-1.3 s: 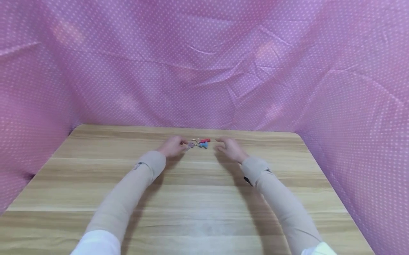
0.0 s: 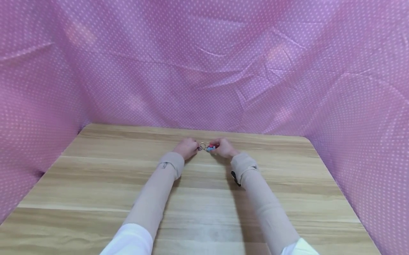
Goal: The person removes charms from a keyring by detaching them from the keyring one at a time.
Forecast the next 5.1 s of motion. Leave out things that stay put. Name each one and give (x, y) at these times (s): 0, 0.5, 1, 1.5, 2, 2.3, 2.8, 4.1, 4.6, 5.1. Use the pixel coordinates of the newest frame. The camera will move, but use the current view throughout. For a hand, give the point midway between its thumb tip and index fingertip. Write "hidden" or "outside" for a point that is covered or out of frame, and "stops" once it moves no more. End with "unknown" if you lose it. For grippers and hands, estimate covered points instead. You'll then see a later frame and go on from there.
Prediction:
keyring with key and blue charm: (204, 147) (207, 149) (209, 152) (212, 154) (218, 161) (222, 162) (225, 162) (226, 157) (228, 163) (233, 163)
red charm: (213, 145) (215, 147) (218, 148) (222, 150) (228, 153) (231, 154) (236, 157) (229, 170) stops
left hand: (195, 149) (194, 148) (198, 150) (204, 151) (211, 163) (219, 166) (219, 164) (217, 150) (217, 150) (219, 160)
right hand: (207, 149) (209, 151) (210, 153) (210, 152) (216, 155) (218, 156) (221, 156) stops

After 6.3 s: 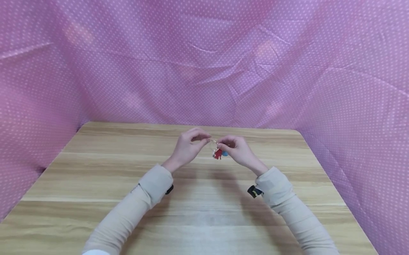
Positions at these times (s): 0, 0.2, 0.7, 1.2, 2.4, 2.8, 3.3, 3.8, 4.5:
keyring with key and blue charm: (218, 147) (216, 149) (217, 149) (221, 152) (218, 153) (211, 155) (212, 152) (214, 154) (212, 146)
red charm: (218, 154) (215, 158) (216, 160) (216, 158) (215, 160) (220, 158) (230, 156) (226, 153) (221, 148)
left hand: (208, 140) (208, 136) (207, 133) (215, 146) (212, 141) (211, 142) (210, 142) (211, 144) (211, 137)

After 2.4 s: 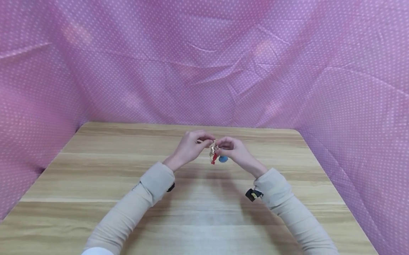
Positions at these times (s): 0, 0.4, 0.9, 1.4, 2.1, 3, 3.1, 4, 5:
keyring with key and blue charm: (217, 152) (210, 154) (211, 151) (213, 153) (211, 145) (208, 151) (209, 153) stops
red charm: (214, 159) (219, 157) (229, 155) (225, 152) (220, 147) (216, 152) (218, 153) (221, 154) (225, 156)
right hand: (213, 149) (214, 149) (215, 147) (216, 145) (211, 136) (209, 140) (210, 142) (213, 142) (213, 147)

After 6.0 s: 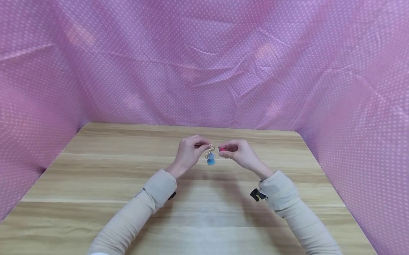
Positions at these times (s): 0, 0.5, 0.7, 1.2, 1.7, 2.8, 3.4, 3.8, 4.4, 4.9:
red charm: (224, 149) (222, 144) (223, 145) (224, 145) (227, 150) (232, 149) (230, 150) (233, 150) stops

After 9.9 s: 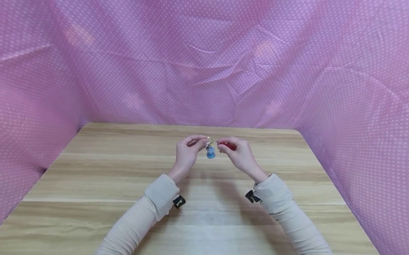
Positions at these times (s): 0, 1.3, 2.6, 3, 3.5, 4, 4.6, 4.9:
keyring with key and blue charm: (210, 148) (200, 154) (201, 154) (205, 154) (209, 159) (210, 158) (212, 157) (213, 154)
red charm: (228, 145) (232, 145) (233, 153) (233, 153) hidden hidden hidden hidden
left hand: (202, 137) (195, 145) (195, 144) (201, 142) (205, 147) stops
right hand: (216, 144) (225, 147) (232, 141) (228, 139) (209, 156) (205, 156) (209, 154) (209, 154)

